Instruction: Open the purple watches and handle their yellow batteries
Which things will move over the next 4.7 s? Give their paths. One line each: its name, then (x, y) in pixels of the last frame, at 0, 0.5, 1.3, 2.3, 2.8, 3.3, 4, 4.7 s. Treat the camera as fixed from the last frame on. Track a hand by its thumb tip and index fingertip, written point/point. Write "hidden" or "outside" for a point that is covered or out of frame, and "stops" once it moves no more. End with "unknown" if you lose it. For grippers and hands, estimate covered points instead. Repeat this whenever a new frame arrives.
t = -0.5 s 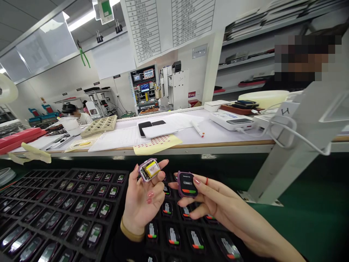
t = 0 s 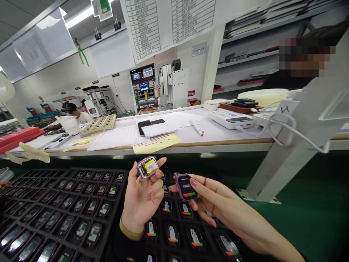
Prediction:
purple watch with yellow battery: (148, 167) (147, 166) (157, 171) (157, 170) (158, 169) (158, 170) (159, 173) (160, 178)
purple watch: (187, 186) (183, 178) (187, 178) (184, 177) (185, 176) (185, 176) (205, 172) outside
left hand: (139, 161)/(165, 159) (139, 161)/(161, 158) (168, 177)/(155, 153) (168, 175)/(156, 155) (168, 176)/(156, 156) (170, 176)/(157, 156) (169, 181)/(158, 155) (172, 188)/(161, 158)
right hand: (187, 179)/(176, 185) (185, 178)/(173, 172) (186, 174)/(178, 172) (187, 173)/(175, 169) (182, 184)/(173, 168) (183, 183)/(173, 166) (198, 181)/(195, 158) outside

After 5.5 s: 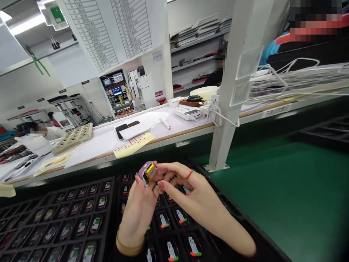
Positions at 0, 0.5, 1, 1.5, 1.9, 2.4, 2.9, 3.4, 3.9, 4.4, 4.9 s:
purple watch with yellow battery: (147, 173) (158, 174) (166, 180) (164, 179) (162, 179) (161, 181) (161, 176) (155, 171) (152, 170) (154, 171) (157, 172)
left hand: (137, 172)/(154, 163) (149, 171)/(165, 165) (157, 184)/(168, 171) (153, 179)/(168, 172) (152, 176)/(166, 171) (151, 184)/(164, 171) (150, 173)/(165, 168) (149, 172)/(155, 163) (156, 175)/(149, 160) (149, 170)/(158, 163) (151, 172)/(160, 165)
right hand: (159, 179)/(154, 168) (163, 173)/(165, 169) (169, 174)/(167, 172) (168, 175)/(165, 173) (167, 175)/(162, 171) (168, 181)/(166, 176) (170, 175)/(162, 170) (166, 174)/(153, 167) (158, 172)/(146, 169) (160, 174)/(158, 169) (161, 170)/(162, 171)

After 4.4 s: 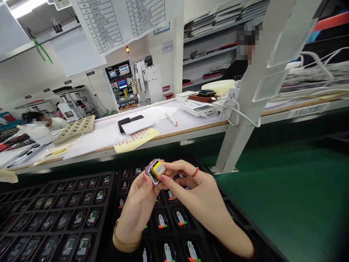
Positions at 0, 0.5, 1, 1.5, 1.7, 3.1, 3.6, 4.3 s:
left hand: (149, 170)/(161, 163) (152, 172)/(162, 165) (151, 173)/(163, 164) (150, 171)/(165, 166) (149, 171)/(164, 166) (162, 182)/(157, 161) (162, 179)/(158, 160) (162, 182)/(161, 160)
right hand: (162, 175)/(160, 169) (164, 171)/(164, 172) (167, 173)/(166, 174) (169, 174)/(167, 177) (170, 174)/(168, 178) (163, 174)/(152, 167) (161, 171)/(152, 166) (163, 163)/(154, 167)

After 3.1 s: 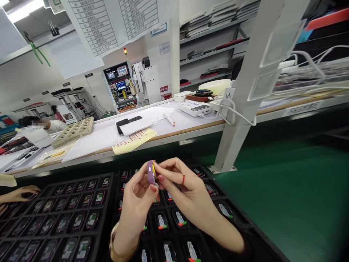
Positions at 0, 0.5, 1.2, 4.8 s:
left hand: (159, 182)/(155, 162) (160, 179)/(156, 160) (160, 183)/(159, 161) (138, 197)/(142, 185)
right hand: (160, 175)/(149, 167) (158, 171)/(149, 166) (160, 164)/(152, 168) unknown

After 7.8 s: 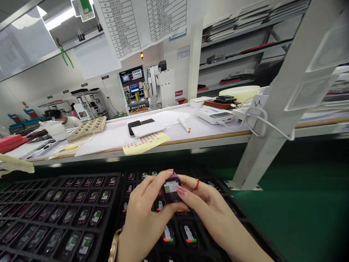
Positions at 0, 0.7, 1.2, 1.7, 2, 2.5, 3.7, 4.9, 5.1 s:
purple watch with yellow battery: (172, 189) (170, 179) (168, 178) (171, 180) stops
left hand: (177, 199)/(174, 172) (166, 189)/(170, 164) (163, 186)/(168, 163) (165, 188)/(172, 167) (167, 189)/(176, 169) (167, 188)/(170, 166) (164, 189)/(170, 166) (167, 189)/(172, 168) (166, 190)/(173, 169)
right hand: (173, 183)/(159, 174) (174, 174)/(160, 168) (170, 181)/(158, 169) (170, 179)/(161, 172) (166, 176)/(164, 178) (171, 180)/(159, 169) (167, 188)/(157, 170) (174, 186)/(160, 173) (169, 180)/(159, 173)

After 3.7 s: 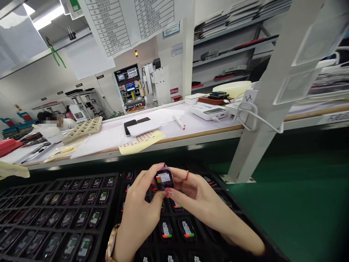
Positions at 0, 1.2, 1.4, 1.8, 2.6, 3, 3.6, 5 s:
purple watch with yellow battery: (164, 179) (166, 179) (167, 179) (167, 180) (186, 175) (217, 189) (200, 195) (175, 182)
left hand: (160, 187)/(164, 164) (163, 187)/(167, 166) (162, 187)/(168, 166) (164, 189)/(167, 166) (165, 185)/(160, 161) (163, 185)/(170, 174) (198, 232)/(182, 190) (176, 193)/(174, 182)
right hand: (162, 186)/(152, 168) (167, 183)/(154, 171) (163, 178)/(154, 172) (168, 174)/(153, 173) (189, 167)/(182, 176) (215, 185)/(215, 192) (200, 188)/(192, 195) (181, 176)/(163, 189)

